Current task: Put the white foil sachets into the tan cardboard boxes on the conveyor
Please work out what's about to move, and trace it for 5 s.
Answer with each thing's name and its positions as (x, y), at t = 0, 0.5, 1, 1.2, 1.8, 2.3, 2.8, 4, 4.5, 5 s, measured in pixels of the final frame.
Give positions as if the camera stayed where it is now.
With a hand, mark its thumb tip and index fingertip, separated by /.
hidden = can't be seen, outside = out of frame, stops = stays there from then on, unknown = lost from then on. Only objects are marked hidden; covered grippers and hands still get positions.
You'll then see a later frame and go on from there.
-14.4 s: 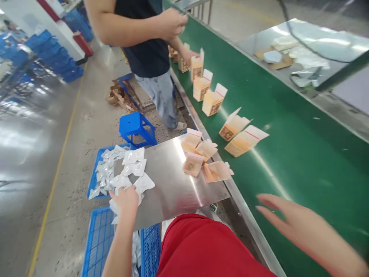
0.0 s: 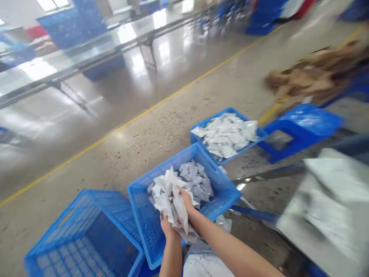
bunch of white foil sachets: (172, 200) (298, 234) (353, 270) (364, 269) outside stops
left hand: (165, 209)/(166, 203) outside outside outside unknown

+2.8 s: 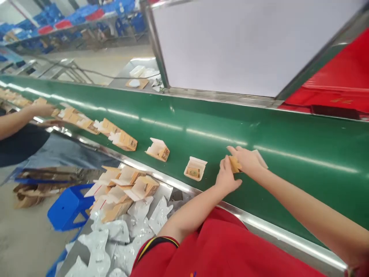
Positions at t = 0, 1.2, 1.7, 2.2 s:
tan cardboard box: (236, 163) (177, 157) stops
tan cardboard box: hidden (224, 175) (188, 163) (188, 163)
left hand: (243, 185)/(232, 160) (225, 186)/(222, 167) (238, 204)/(224, 174) (152, 248)/(158, 243)
right hand: (239, 158)/(232, 150) (231, 191)/(223, 193) unknown

